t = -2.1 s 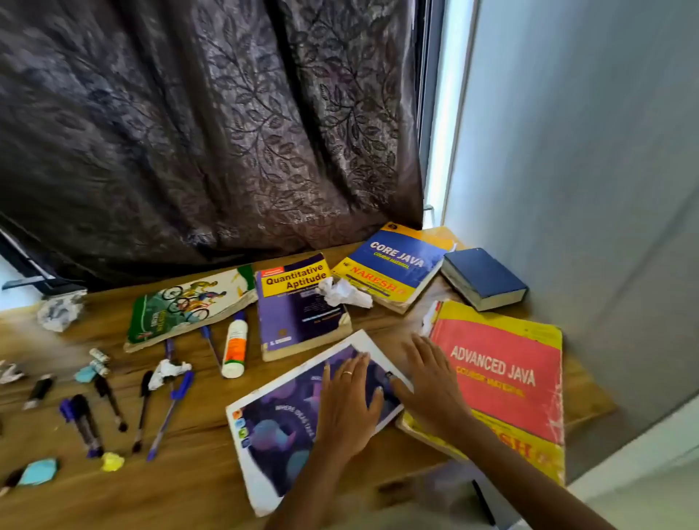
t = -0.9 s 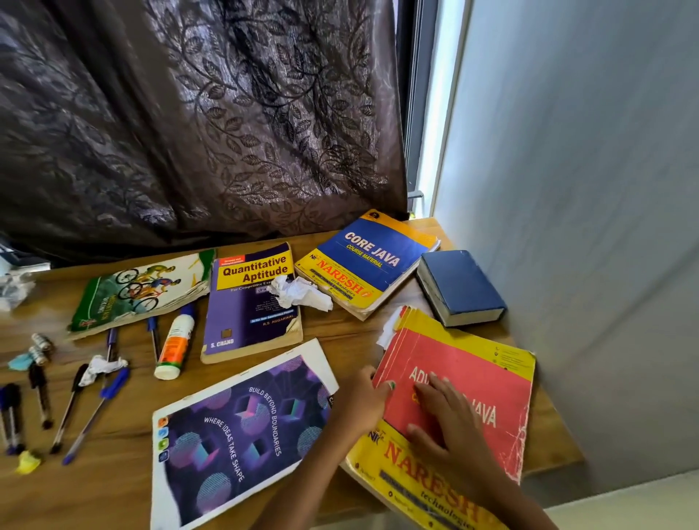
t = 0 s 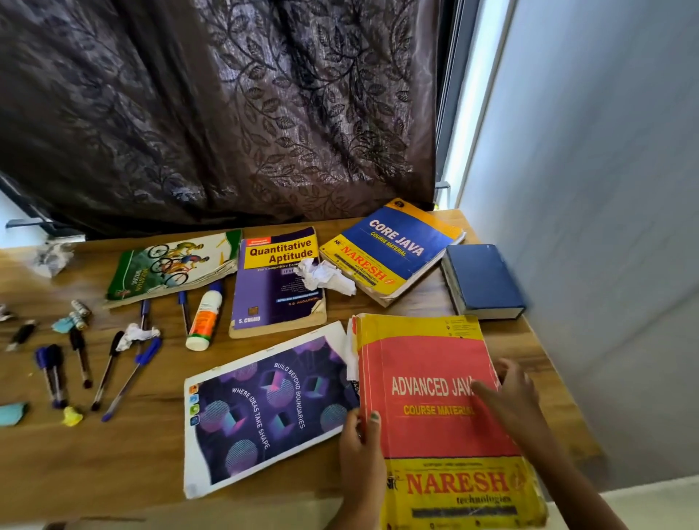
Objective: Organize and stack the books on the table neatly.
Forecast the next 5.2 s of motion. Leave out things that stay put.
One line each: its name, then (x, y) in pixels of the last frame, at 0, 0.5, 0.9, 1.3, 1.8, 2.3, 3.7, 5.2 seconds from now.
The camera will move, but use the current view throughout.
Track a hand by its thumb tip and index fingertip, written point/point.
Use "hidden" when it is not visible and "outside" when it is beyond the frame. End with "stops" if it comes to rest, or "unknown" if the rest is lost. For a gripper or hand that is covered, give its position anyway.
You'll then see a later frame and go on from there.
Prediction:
red and yellow Advanced Java book: (439, 415) (431, 415) (435, 384) (435, 375) (431, 380) stops
blue and yellow Core Java book: (391, 249) (391, 249) (391, 249) (391, 249) (391, 249) (392, 247) (399, 216) (405, 373)
purple and white patterned notebook: (271, 404) (271, 404) (271, 404) (271, 404) (271, 404) (271, 404) (271, 404) (246, 409)
left hand: (375, 410)/(382, 412) (364, 412)/(366, 404) (365, 391)/(368, 381) (395, 382)/(375, 344) (383, 296)/(384, 287) (353, 243)/(342, 237) (351, 202)/(341, 214) (320, 416)/(319, 378)
right hand: (467, 385)/(492, 364) (456, 399)/(461, 392) (460, 359)/(475, 345) (468, 373)/(487, 341) (415, 294)/(418, 273) (394, 267)/(402, 262) (433, 240)/(425, 237) (434, 367)/(455, 363)

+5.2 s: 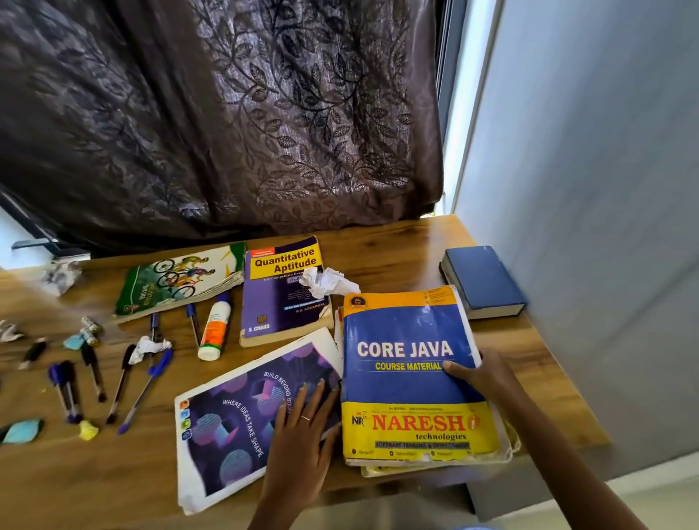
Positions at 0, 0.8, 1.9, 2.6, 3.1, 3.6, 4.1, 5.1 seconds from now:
blue and yellow Core Java book: (413, 374) (433, 372) (349, 399) stops
purple Quantitative Aptitude book: (285, 290) (285, 290) (285, 288) (297, 276) (340, 249) (433, 364) (426, 366) (435, 351)
purple and white patterned notebook: (260, 415) (245, 408) (245, 398) (245, 398) (245, 398) (245, 398) (245, 398) (250, 405)
crumpled white paper: (328, 283) (328, 283) (377, 254) (383, 258) stops
left hand: (333, 417)/(330, 381) (312, 422)/(303, 401) (261, 303)/(256, 307) (282, 284)/(270, 283) (305, 250)/(290, 235) (399, 408)/(383, 380) (406, 401)/(359, 358) (261, 378)/(245, 347)
right hand: (441, 365)/(460, 361) (457, 361)/(479, 351) (324, 285)/(327, 270) (314, 295)/(327, 276) (355, 248)/(344, 262) (449, 331)/(444, 337) (442, 343)/(455, 313) (289, 441)/(258, 422)

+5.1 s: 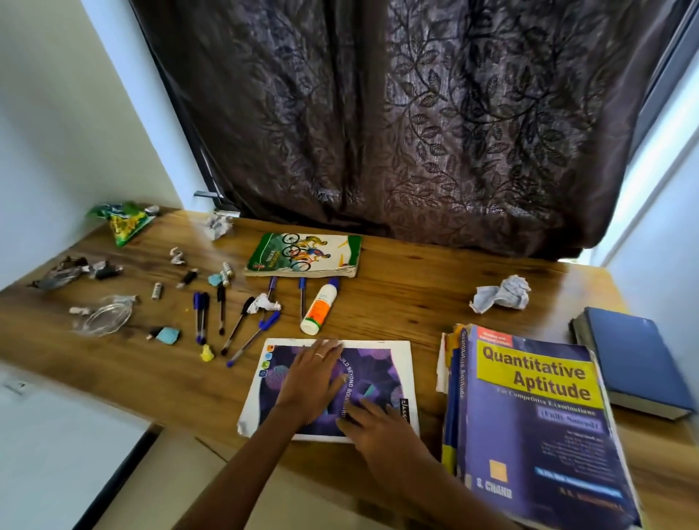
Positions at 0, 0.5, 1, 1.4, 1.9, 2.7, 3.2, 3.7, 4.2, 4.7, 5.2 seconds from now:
purple and white patterned notebook: (332, 389) (345, 403) (393, 405) (394, 409) (365, 487) stops
green Mountain Biking notebook: (305, 254) (305, 254) (305, 254) (305, 254) (305, 254) (296, 235) (342, 185) (390, 352) (376, 389) (386, 398) (385, 400)
left hand: (348, 369)/(342, 334) (356, 359)/(331, 343) (378, 383)/(360, 371) (381, 387)/(375, 366) (330, 315)/(329, 289) (327, 322)/(334, 297) (326, 314)/(325, 291) (321, 355)/(329, 339) (349, 343)/(349, 331) (358, 376)/(356, 340) (368, 381)/(363, 343)
right hand: (359, 441)/(336, 408) (401, 398)/(398, 389) (407, 379)/(406, 337) (386, 371)/(392, 340) (355, 272)/(359, 276) (344, 234)/(348, 234) (421, 164)/(420, 163) (444, 288)/(451, 280) (417, 310)/(420, 301) (394, 350)/(405, 320) (559, 324)/(566, 318)

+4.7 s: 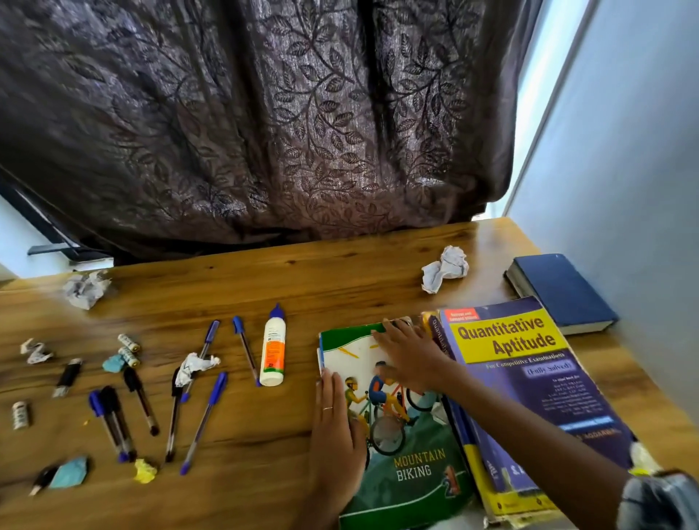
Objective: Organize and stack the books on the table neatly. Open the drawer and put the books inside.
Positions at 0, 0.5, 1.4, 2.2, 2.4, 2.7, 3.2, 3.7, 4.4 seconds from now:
small thick dark blue book: (561, 292) (561, 292) (544, 282) (402, 325) (390, 388) (393, 404) stops
left hand: (354, 413)/(334, 372) (366, 412)/(340, 371) (369, 410)/(342, 371) (363, 412)/(339, 373) (350, 403)/(337, 371) (339, 402)/(330, 374) (348, 402)/(335, 372) (352, 497)/(324, 461) outside/(335, 520)
right hand: (375, 364)/(372, 327) (513, 285)/(514, 277) (514, 285)/(555, 251) (404, 316)/(390, 269) (369, 381)/(394, 328) (356, 384)/(390, 329) (385, 418)/(371, 383) outside outside

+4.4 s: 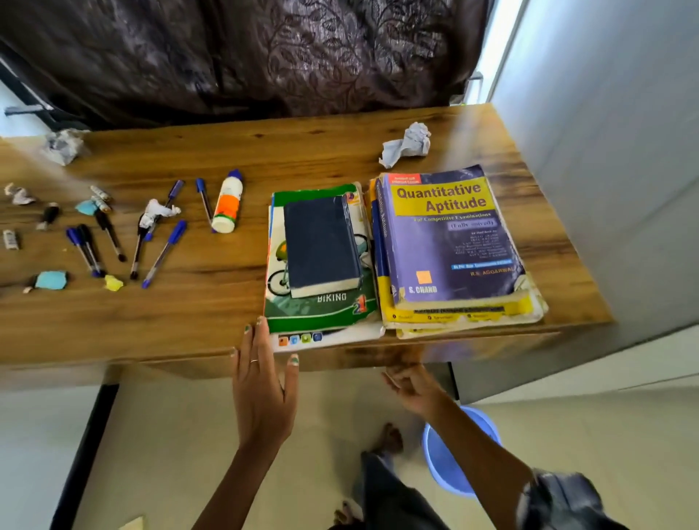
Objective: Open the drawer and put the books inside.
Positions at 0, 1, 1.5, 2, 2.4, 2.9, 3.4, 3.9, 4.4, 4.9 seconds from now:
blue and yellow Core Java book: (459, 314) (459, 314) (459, 314) (459, 314) (459, 314) (455, 312) (488, 377) (504, 457) (462, 461) (446, 478)
purple Quantitative Aptitude book: (450, 233) (450, 233) (450, 233) (450, 233) (450, 233) (450, 237) (481, 287) (499, 348) (476, 454) (456, 469)
wooden desk drawer: (317, 358) (351, 433) (357, 463) (364, 499) stops
left hand: (289, 356)/(261, 322) (308, 470)/(298, 498) unknown
right hand: (394, 386)/(393, 363) (403, 496)/(409, 491) unknown

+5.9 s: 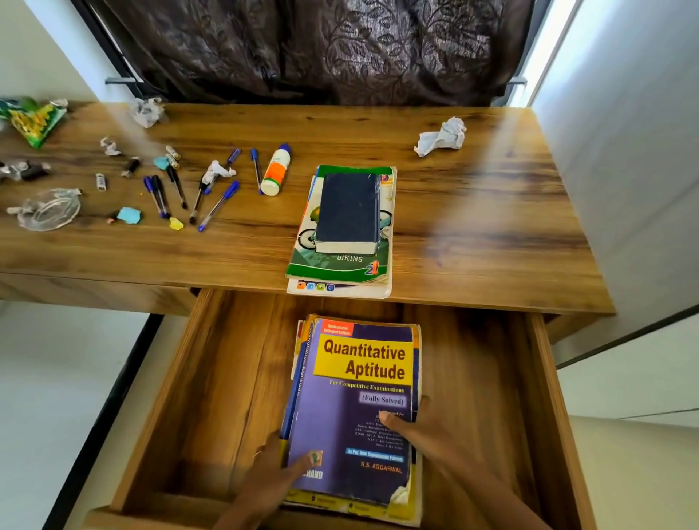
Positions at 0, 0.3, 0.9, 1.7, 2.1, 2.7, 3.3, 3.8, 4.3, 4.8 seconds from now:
purple and white patterned notebook: (336, 288) (336, 288) (336, 288) (337, 288) (356, 329) (436, 421) hidden hidden hidden hidden
green Mountain Biking notebook: (344, 224) (344, 224) (344, 224) (344, 226) (360, 256) (407, 329) (464, 447) (475, 448) (469, 412) (470, 427)
small thick dark blue book: (348, 210) (348, 210) (348, 210) (349, 211) (365, 241) (408, 308) (469, 426) (483, 426) (479, 404) (477, 410)
left hand: (315, 437)/(284, 420) (317, 441)/(278, 424) (306, 447)/(274, 433) (323, 291)/(330, 295) (296, 299)/(323, 307) (379, 335)/(385, 336) (430, 460)/(417, 416) (448, 460)/(408, 408) (454, 453)/(433, 392) (308, 371)/(289, 372)
right hand: (377, 419)/(395, 402) (380, 415)/(398, 399) (386, 415)/(402, 388) (374, 283)/(375, 289) (405, 330)/(405, 335) (451, 321)/(448, 330) (491, 449)/(486, 451) (515, 451)/(529, 434) (488, 443)/(515, 409) (459, 471)/(463, 422)

